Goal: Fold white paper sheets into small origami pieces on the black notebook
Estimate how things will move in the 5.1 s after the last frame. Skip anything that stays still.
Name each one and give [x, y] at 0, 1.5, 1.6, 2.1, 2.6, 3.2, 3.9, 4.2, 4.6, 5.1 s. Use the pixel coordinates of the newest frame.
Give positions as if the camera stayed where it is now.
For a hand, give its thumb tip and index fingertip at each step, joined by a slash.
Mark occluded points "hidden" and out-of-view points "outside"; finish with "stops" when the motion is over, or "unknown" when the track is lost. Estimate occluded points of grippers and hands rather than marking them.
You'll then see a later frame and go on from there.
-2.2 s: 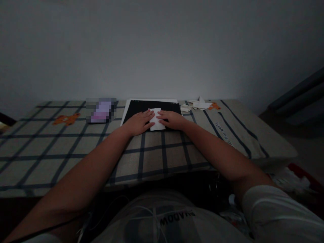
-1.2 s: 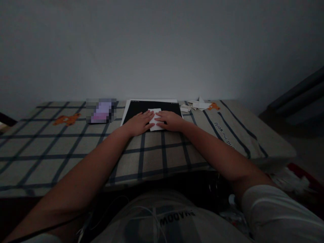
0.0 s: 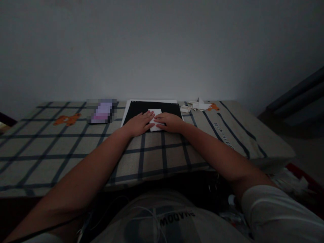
left hand: [154, 124]/[155, 115] [152, 122]/[152, 116] [152, 122]/[152, 116] [152, 124]/[152, 119] [152, 124]/[151, 121] [151, 121]/[149, 123] [150, 121]/[150, 115] [150, 121]/[150, 112] [148, 113]/[149, 114] [150, 116]/[150, 115]

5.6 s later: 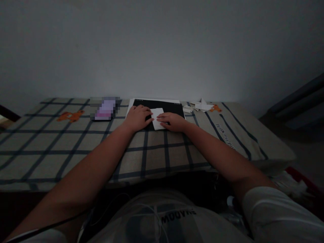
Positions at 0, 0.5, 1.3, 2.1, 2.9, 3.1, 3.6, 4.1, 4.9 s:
left hand: [154, 119]/[153, 115] [153, 121]/[153, 118] [156, 130]/[154, 120] [153, 125]/[154, 120] [150, 116]/[153, 116] [148, 112]/[151, 111] [149, 116]/[148, 113] [143, 116]/[148, 115] [150, 116]/[150, 114]
right hand: [161, 124]/[156, 122] [160, 124]/[155, 121] [162, 124]/[156, 121] [163, 123]/[157, 120] [164, 114]/[160, 112] [167, 112]/[162, 109] [169, 114]/[166, 113] [168, 119]/[163, 116] [167, 114]/[163, 113]

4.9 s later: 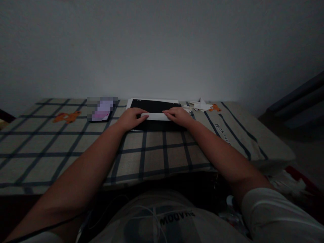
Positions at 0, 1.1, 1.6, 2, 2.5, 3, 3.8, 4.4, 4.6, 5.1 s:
folded white paper sheet: [156, 117] [155, 117] [158, 118] [158, 118] [158, 118] [157, 118] [155, 119] [157, 123] [156, 125] [154, 125]
left hand: [148, 116]/[149, 114] [147, 114]/[148, 110] [157, 123]/[159, 119] [157, 127]/[158, 119] [159, 130]/[161, 120] [156, 122]/[158, 118] [156, 122]/[154, 115] [156, 125]/[158, 117] [155, 125]/[159, 117] [154, 123]/[161, 118]
right hand: [165, 115]/[161, 113] [165, 116]/[162, 116] [165, 116]/[163, 118] [166, 118]/[164, 119] [166, 118]/[164, 118] [162, 122]/[162, 123] [159, 124]/[155, 121] [162, 119]/[157, 114] [162, 120]/[157, 114] [164, 119]/[156, 110]

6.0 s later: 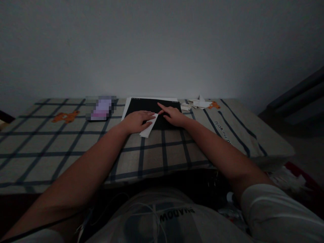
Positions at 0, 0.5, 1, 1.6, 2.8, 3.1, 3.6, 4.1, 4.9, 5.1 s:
folded white paper sheet: [150, 125] [149, 128] [153, 117] [157, 115] [155, 117] [155, 117] [154, 115] [156, 119] stops
left hand: [152, 123]/[156, 118] [154, 122]/[157, 118] [131, 97]/[139, 100] [154, 122]/[155, 121] [151, 120]/[155, 120] [151, 120]/[154, 119] [153, 119]/[154, 117] [153, 123]/[157, 121] stops
right hand: [165, 117]/[156, 103] [159, 120]/[155, 120] [165, 114]/[162, 114] [165, 115]/[166, 115] [163, 122]/[163, 122] [164, 122]/[163, 123] [159, 126]/[159, 128] [159, 125]/[152, 121] [159, 126]/[156, 118] [159, 126]/[157, 117]

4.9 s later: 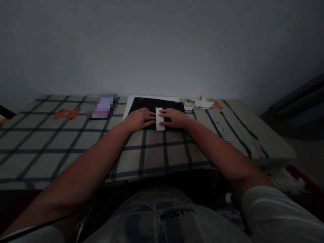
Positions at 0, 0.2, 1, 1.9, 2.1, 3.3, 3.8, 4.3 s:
folded white paper sheet: [159, 119] [160, 119] [160, 119] [160, 119] [160, 119] [159, 117] [161, 110] [157, 115]
left hand: [155, 123]/[158, 120] [155, 122]/[157, 120] [156, 122]/[158, 121] [161, 128]/[157, 120] [161, 131]/[158, 120] [157, 128]/[158, 121] [156, 117]/[157, 117] [156, 110]/[155, 113]
right hand: [160, 125]/[157, 117] [160, 125]/[158, 116] [161, 122]/[158, 117] [164, 126]/[157, 118] [164, 131]/[157, 117] [163, 126]/[159, 123] [163, 107]/[163, 115] [158, 112]/[159, 114]

